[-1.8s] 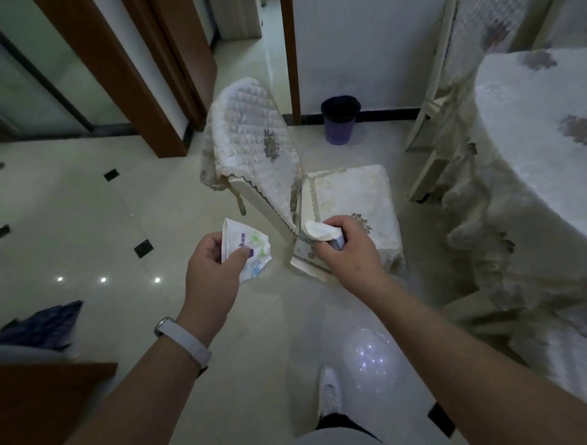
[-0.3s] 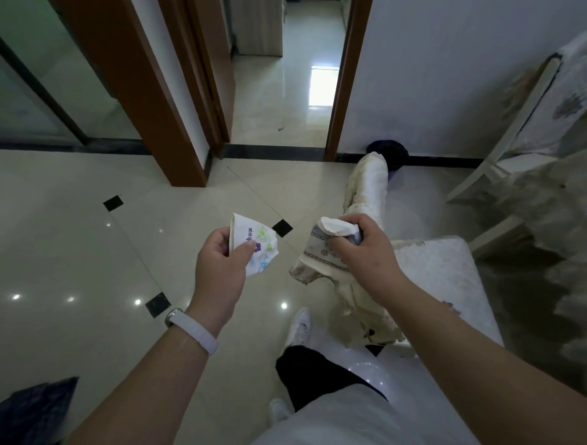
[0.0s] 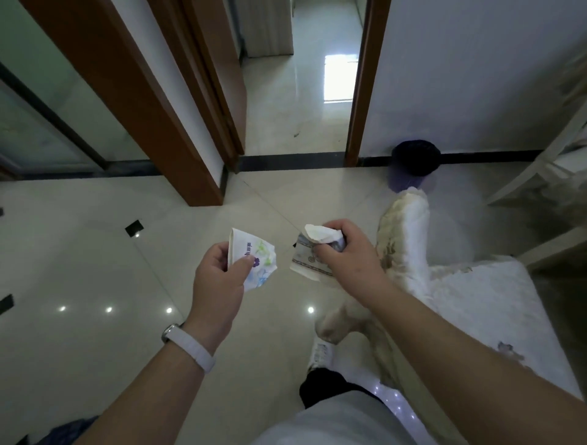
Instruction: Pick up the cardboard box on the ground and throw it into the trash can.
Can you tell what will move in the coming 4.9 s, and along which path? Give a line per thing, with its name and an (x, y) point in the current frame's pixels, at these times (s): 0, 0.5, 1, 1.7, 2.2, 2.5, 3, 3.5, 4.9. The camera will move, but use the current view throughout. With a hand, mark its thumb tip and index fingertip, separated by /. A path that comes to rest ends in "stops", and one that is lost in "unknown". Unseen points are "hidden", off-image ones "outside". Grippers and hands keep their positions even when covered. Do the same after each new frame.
flattened white floral paper carton: (253, 258) (271, 151) (276, 87) (347, 50) (417, 20) (433, 17) (444, 30) (441, 63) hidden
crushed gray printed cardboard carton: (316, 251) (334, 152) (335, 88) (388, 63) (463, 38) (470, 41) (468, 40) (458, 80) (435, 129)
left hand: (249, 256)/(246, 247) (268, 149)/(266, 140) (276, 84)/(275, 76) (346, 48)/(349, 43) (417, 18)/(419, 11) (433, 16)/(436, 8) (444, 27)/(446, 25) (440, 63)/(442, 59) (428, 127)/(432, 124)
right hand: (317, 242)/(320, 229) (338, 139)/(342, 130) (339, 82)/(345, 72) (392, 59)/(400, 51) (466, 34)/(475, 27) (474, 37)/(481, 31) (472, 35)/(479, 32) (462, 75)/(468, 72) (449, 126)/(451, 134)

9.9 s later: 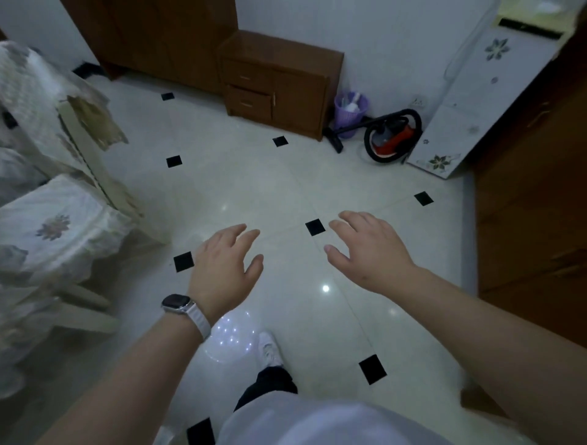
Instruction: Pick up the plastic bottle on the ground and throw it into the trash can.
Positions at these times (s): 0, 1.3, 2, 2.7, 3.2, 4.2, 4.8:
left hand: (258, 256)/(252, 237) (202, 50)/(195, 45) (126, 18)/(121, 10) outside outside outside outside
right hand: (331, 247)/(338, 232) (236, 34)/(237, 35) outside outside outside outside outside

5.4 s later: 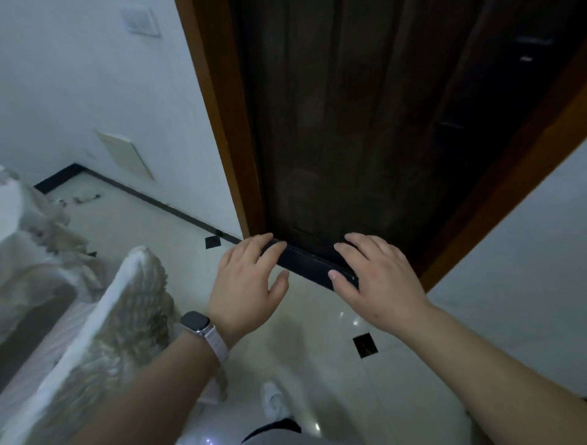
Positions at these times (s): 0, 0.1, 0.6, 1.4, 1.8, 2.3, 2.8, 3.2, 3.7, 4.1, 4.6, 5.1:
left hand: (284, 271)/(280, 243) (264, 245)/(261, 222) (195, 176)/(190, 163) (134, 119)/(123, 115) (95, 120)/(85, 117) (10, 109)/(3, 108) outside outside outside outside outside (10, 147)/(9, 150)
right hand: (334, 272)/(339, 251) (306, 239)/(313, 224) (224, 163)/(230, 156) (161, 99)/(161, 100) (120, 102)/(122, 101) (39, 92)/(42, 91) (1, 90)/(2, 92) outside outside outside outside (30, 142)/(35, 143)

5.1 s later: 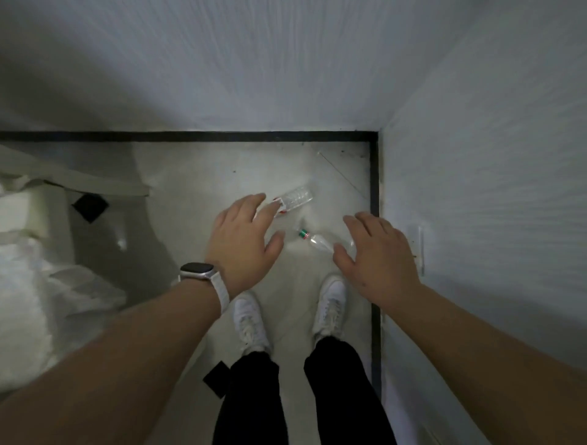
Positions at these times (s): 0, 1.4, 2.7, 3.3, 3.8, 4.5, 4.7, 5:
clear ribbed bottle with red-white label: (288, 201) (290, 201) (124, 138) hidden hidden hidden hidden hidden
plastic bottle with green neck label: (322, 243) (325, 225) (345, 94) hidden hidden hidden hidden hidden
left hand: (279, 231)/(273, 206) (289, 214)/(283, 191) (103, 148)/outside unknown
right hand: (340, 245)/(349, 223) (319, 236)/(331, 219) (330, 194)/(406, 42) unknown

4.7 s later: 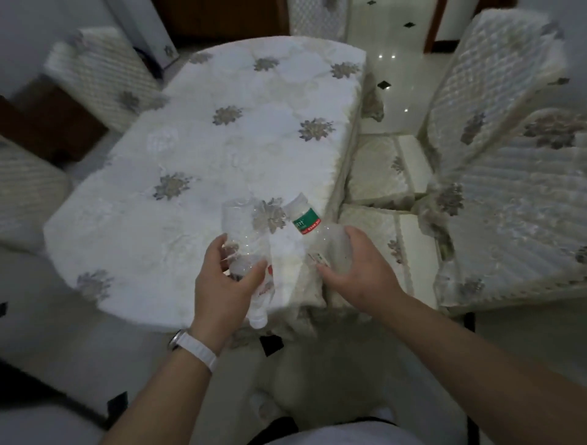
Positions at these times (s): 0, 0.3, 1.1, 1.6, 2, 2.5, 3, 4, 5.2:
clear ribbed bottle with red-white label: (249, 257) (106, 288) outside outside outside outside outside outside outside
plastic bottle with green neck label: (323, 242) (178, 257) outside outside outside outside outside outside outside
left hand: (262, 263)/(230, 234) (119, 293)/(87, 271) outside outside outside outside outside outside outside
right hand: (318, 263)/(336, 228) (175, 279)/(190, 243) outside outside outside outside outside outside outside

